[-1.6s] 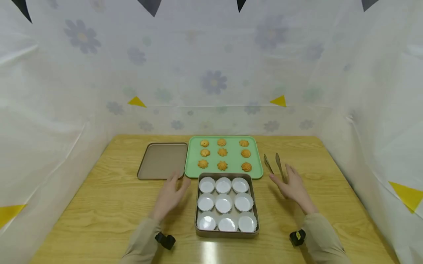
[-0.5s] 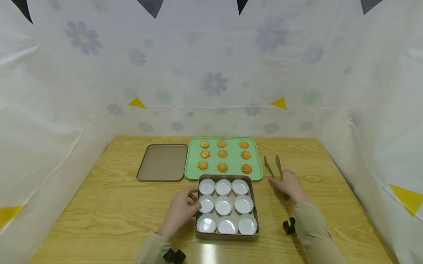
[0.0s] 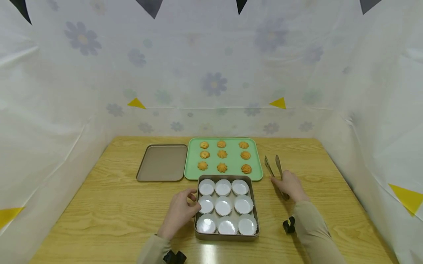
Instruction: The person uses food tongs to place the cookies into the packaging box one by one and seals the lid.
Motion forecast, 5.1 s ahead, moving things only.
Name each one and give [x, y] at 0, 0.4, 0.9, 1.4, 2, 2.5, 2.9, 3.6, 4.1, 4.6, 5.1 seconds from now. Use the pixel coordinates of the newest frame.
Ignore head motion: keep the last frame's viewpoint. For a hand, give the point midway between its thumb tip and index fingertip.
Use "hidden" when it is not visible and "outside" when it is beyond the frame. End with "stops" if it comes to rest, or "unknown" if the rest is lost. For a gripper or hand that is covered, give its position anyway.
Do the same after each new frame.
metal food tongs: [277, 170] [277, 170] [277, 168] [267, 156] [252, 147] [250, 147] [249, 147] [251, 148] [252, 148] [251, 146] [243, 151]
right hand: [279, 181] [282, 180] [283, 176] [271, 165] [257, 155] [254, 154] [253, 154] [255, 154] [255, 154] [255, 154] [251, 161]

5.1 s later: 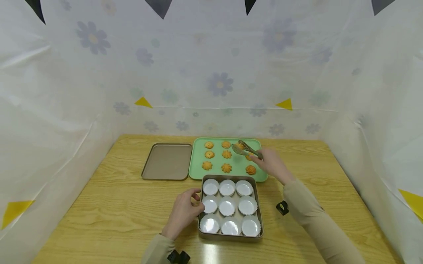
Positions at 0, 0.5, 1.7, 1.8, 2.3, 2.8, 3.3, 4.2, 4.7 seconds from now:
metal food tongs: [249, 152] [238, 171] [224, 185] [224, 185] [223, 186] [226, 187] [258, 170] [262, 164] [261, 161]
golden flower-shaped cookie: [240, 147] [227, 166] [212, 183] [212, 183] [212, 186] [211, 190] stops
right hand: [256, 162] [248, 181] [234, 192] [234, 192] [234, 193] [238, 193] [267, 176] [269, 173] [265, 170]

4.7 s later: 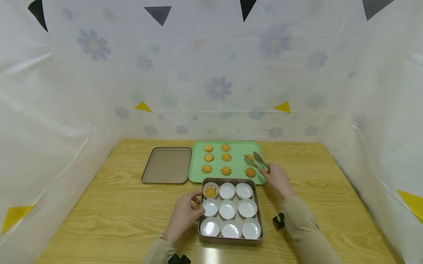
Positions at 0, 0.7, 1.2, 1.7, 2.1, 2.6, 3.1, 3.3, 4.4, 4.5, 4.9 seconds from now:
metal food tongs: [260, 164] [258, 162] [258, 162] [258, 162] [258, 162] [258, 163] [258, 163] [257, 166] [244, 189] [243, 190] [239, 191]
golden swirl cookie: [250, 158] [250, 158] [250, 158] [251, 158] [250, 158] [252, 157] [250, 157] [248, 160] [231, 184] [230, 185] [228, 188]
right hand: [264, 173] [263, 171] [262, 171] [262, 172] [263, 171] [263, 172] [265, 174] [266, 178] [254, 201] [253, 201] [250, 200]

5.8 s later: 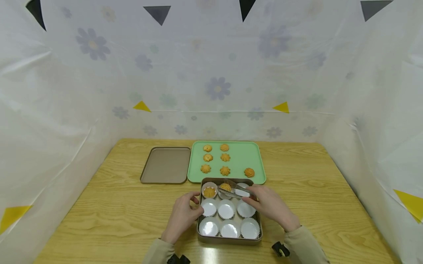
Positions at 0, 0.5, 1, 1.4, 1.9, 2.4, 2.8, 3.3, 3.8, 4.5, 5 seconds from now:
metal food tongs: [237, 191] [237, 191] [256, 177] [263, 176] [259, 176] [258, 176] [258, 175] [257, 175] [258, 175] [258, 174] [259, 172]
right hand: [248, 201] [248, 202] [263, 184] [271, 187] [268, 187] stops

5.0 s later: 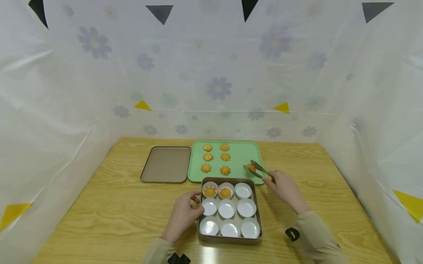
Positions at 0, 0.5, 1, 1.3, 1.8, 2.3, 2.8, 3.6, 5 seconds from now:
metal food tongs: [259, 172] [258, 178] [254, 189] [254, 191] [253, 192] [253, 192] [252, 191] [245, 172] [232, 169]
golden ridged cookie: [251, 168] [246, 174] [243, 186] [243, 188] [242, 188] [242, 191] stops
right hand: [267, 181] [268, 188] [262, 195] [260, 195] [262, 199] [261, 198] [260, 200] [254, 181] [240, 172]

